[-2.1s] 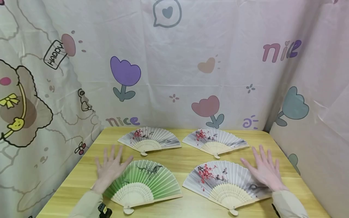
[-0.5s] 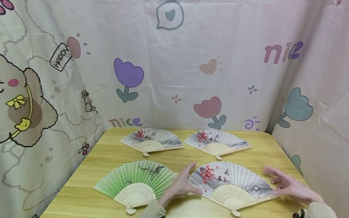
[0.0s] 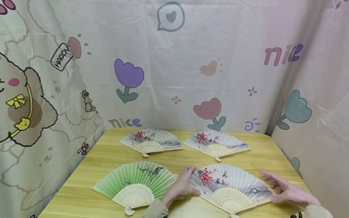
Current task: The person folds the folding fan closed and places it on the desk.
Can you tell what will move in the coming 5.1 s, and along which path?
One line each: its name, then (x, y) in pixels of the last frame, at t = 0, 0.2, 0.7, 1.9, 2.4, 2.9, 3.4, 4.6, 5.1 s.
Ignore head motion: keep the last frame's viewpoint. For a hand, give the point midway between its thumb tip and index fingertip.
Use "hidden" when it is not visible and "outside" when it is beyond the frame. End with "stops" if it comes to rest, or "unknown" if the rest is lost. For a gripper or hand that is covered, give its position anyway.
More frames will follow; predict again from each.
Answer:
white folding fan with red blossoms: (230, 188) (229, 190) (228, 190) (228, 183) (226, 175) (224, 167) (220, 161) (214, 150) (211, 150)
left hand: (195, 183) (195, 183) (195, 183) (195, 175) (191, 170) (188, 168) (185, 166) (178, 159) (184, 159)

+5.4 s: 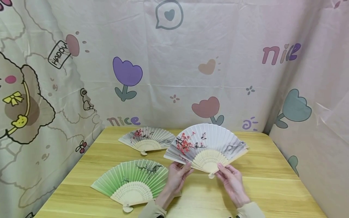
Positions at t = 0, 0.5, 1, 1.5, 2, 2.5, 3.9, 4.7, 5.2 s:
white folding fan with red blossoms: (207, 148) (203, 148) (201, 151) (202, 153) (201, 154) (201, 155) (201, 158) stops
left hand: (187, 161) (188, 163) (187, 163) (188, 163) (187, 162) (188, 163) (190, 167) stops
right hand: (217, 166) (212, 166) (211, 168) (209, 171) (209, 171) (208, 172) (204, 173) stops

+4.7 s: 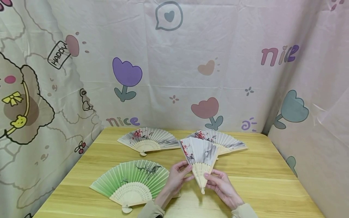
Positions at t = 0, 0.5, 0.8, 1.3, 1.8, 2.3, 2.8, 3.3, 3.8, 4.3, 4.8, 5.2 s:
right hand: (202, 175) (201, 176) (201, 177) (201, 177) (200, 178) (200, 179) (199, 181) (199, 181) (199, 181) (199, 183) (198, 186) (198, 186)

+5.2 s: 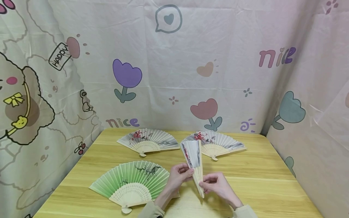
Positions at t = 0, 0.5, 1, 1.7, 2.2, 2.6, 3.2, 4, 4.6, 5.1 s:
white folding fan with red blossoms: (195, 163) (194, 164) (193, 165) (191, 167) (191, 168) (192, 168) (193, 170) (193, 172) (194, 173) (199, 172)
right hand: (197, 186) (197, 187) (197, 187) (196, 188) (196, 189) (196, 190) (196, 191) (196, 192) (198, 193) (203, 193)

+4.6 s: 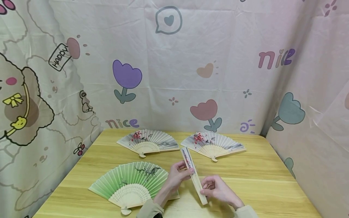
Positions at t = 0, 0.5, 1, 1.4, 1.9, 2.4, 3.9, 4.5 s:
white folding fan with red blossoms: (194, 174) (198, 174) (210, 172) (223, 172) (232, 175) (234, 177) (237, 193) (237, 193)
left hand: (190, 169) (195, 169) (207, 168) (219, 167) (229, 170) (231, 173) (226, 176) (219, 167)
right hand: (197, 194) (203, 194) (215, 191) (229, 190) (239, 194) (242, 194) (239, 188) (232, 170)

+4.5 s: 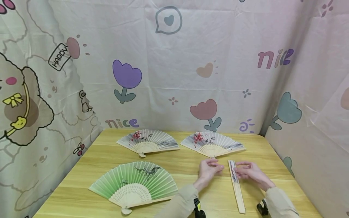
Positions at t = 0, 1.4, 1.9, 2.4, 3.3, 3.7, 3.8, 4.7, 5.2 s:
white folding fan with red blossoms: (213, 145) (213, 145) (213, 144) (211, 144) (208, 143) (208, 142) (207, 142) (201, 139) (200, 135)
left hand: (219, 166) (198, 155) (197, 155) (197, 155) (199, 154) (198, 154) (197, 154) (194, 150) (190, 148)
right hand: (232, 169) (222, 156) (219, 154) (216, 153) (214, 152) (213, 152) (213, 152) (210, 150) (209, 149)

